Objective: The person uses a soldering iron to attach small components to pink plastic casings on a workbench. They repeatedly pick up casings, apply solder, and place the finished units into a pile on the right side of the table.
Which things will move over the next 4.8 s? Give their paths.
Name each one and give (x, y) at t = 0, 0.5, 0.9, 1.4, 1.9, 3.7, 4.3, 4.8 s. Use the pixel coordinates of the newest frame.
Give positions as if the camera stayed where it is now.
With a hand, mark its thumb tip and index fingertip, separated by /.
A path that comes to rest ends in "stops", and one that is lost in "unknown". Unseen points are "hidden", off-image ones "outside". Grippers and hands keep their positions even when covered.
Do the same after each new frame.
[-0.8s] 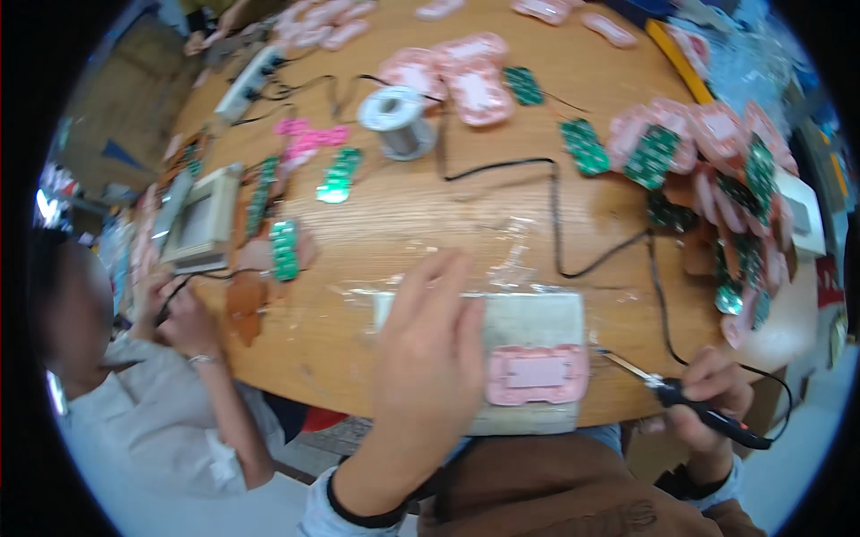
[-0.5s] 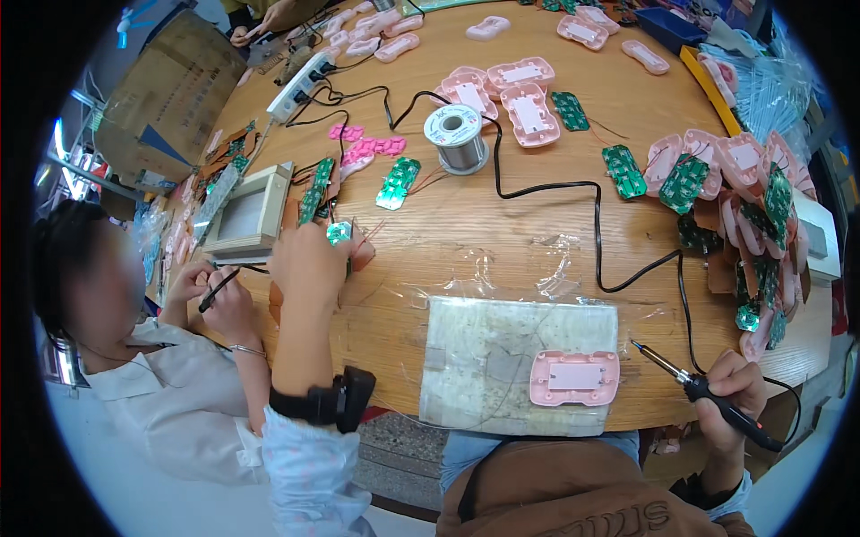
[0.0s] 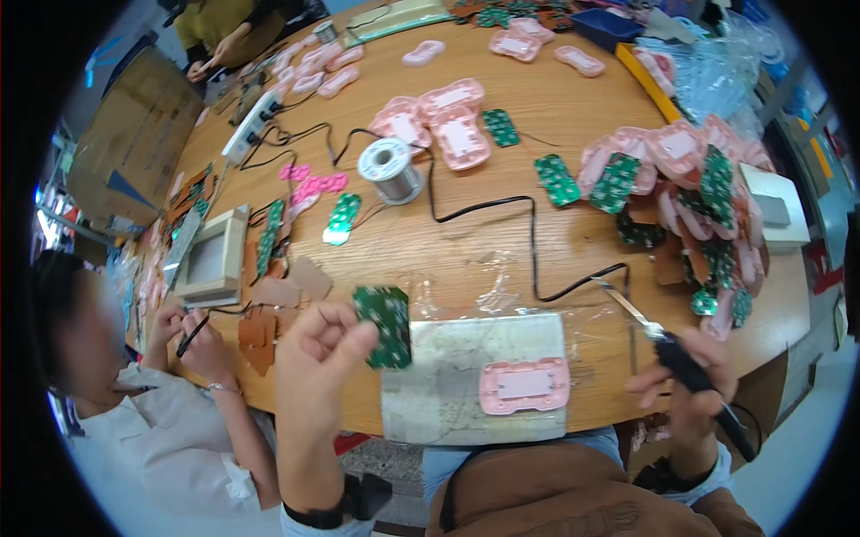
black-handled soldering iron: (677, 360) (651, 363) (658, 348) (638, 374) (680, 397) (631, 425) (625, 425) (647, 417)
green circuit board with wires: (384, 326) (521, 387) (532, 401) (528, 431) hidden hidden hidden hidden
left hand: (365, 326)/(354, 322) (499, 403)/(473, 393) (494, 413)/(465, 407) (564, 431)/(551, 389) (529, 410)/(526, 402) (531, 394)/(529, 391) stops
right hand: (709, 412)/(672, 344) (580, 410)/(610, 387) (605, 379)/(639, 349) (576, 419)/(609, 392) (648, 429)/(691, 388) (617, 440)/(635, 422) (610, 439)/(628, 425) (631, 434)/(656, 411)

